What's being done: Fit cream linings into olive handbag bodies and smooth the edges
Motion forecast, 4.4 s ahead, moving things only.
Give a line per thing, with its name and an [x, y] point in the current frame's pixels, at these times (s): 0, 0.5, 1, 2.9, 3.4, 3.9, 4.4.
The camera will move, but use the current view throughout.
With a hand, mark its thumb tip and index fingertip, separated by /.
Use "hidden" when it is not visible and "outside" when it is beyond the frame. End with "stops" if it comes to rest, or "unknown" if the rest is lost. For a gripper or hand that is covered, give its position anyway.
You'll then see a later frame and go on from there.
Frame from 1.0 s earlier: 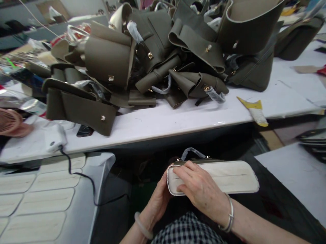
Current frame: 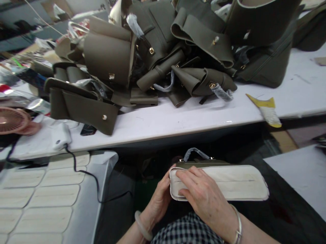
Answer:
olive handbag with cream lining: [219, 181] [221, 181] [220, 181] [203, 179] [207, 180] [204, 176] [202, 173]
left hand: [169, 176]/[176, 166] [172, 179]/[174, 167] [171, 177]/[175, 166] [266, 209]/[265, 189] [267, 200]/[261, 194] [246, 186]/[257, 191] [243, 186]/[258, 190]
right hand: [183, 187]/[173, 177] [183, 184]/[174, 176] [184, 187]/[175, 177] [237, 155]/[225, 165] unknown

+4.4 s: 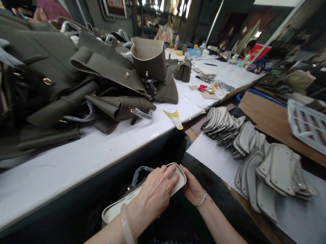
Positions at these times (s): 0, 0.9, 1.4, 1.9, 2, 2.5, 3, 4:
olive handbag with cream lining: [139, 195] [150, 208] [146, 207] [147, 199] [148, 199] [150, 197] [156, 192] [152, 192]
left hand: [168, 186]/[177, 182] [172, 177]/[171, 181] [169, 172]/[175, 172] [120, 189]/[127, 175] [111, 204]/[121, 185] [115, 207]/[127, 190] [147, 182]/[154, 175] [127, 202]/[128, 190]
right hand: [179, 165]/[174, 168] [177, 169]/[171, 166] [174, 171]/[170, 170] [174, 169]/[173, 161] [174, 169]/[173, 161] [175, 168]/[170, 163] unknown

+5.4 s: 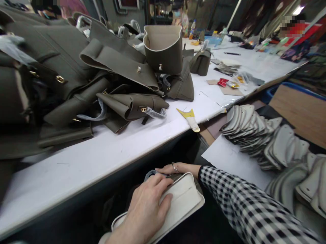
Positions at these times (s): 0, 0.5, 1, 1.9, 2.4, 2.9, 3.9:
olive handbag with cream lining: [174, 205] [177, 202] [160, 206] [164, 209] [166, 212] [164, 217] [161, 214]
left hand: [165, 194]/[174, 186] [172, 192]/[180, 179] [179, 195]/[181, 181] [135, 194]/[139, 198] [136, 198]/[137, 183] [139, 195]/[140, 188] [130, 197]/[129, 212]

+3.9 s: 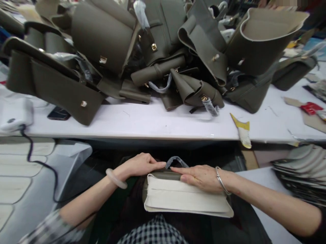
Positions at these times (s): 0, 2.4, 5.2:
left hand: [165, 165]/[159, 174] [213, 208]/[210, 195] unknown

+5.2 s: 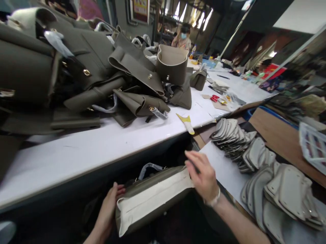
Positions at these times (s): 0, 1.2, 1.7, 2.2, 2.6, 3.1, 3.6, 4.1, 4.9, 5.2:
olive handbag with cream lining: [155, 198] [171, 185] [180, 180] [157, 191] [162, 189] [163, 189] [161, 189] [163, 191] [157, 192] [157, 194]
yellow curved scraper tool: [186, 123] hidden hidden hidden [211, 203] [201, 197] [198, 197] [195, 198] [183, 196] [211, 195]

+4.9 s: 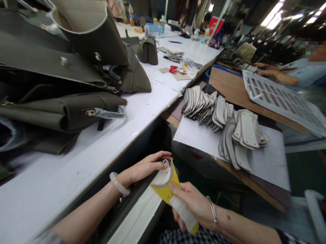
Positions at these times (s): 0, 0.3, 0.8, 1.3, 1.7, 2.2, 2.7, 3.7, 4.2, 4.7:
olive handbag with cream lining: [140, 211] [142, 212] [145, 210] [150, 207] [149, 205] [148, 209] [151, 206] [152, 210] [150, 216] [145, 215]
yellow curved scraper tool: [171, 194] [196, 177] [182, 170] [166, 164] [152, 159] [182, 151] [171, 156] [173, 158] [176, 165] [184, 161]
left hand: [167, 167]/[172, 156] [160, 166]/[163, 159] [162, 165]/[164, 162] [163, 164]/[168, 163] [162, 165]/[169, 167] [161, 164]/[163, 165] [159, 164]/[150, 145] [161, 164]/[163, 163] [164, 166]/[167, 164] [161, 166]/[165, 162]
right hand: [172, 184]/[170, 205] [188, 170]/[181, 177] [175, 165]/[169, 162] unknown

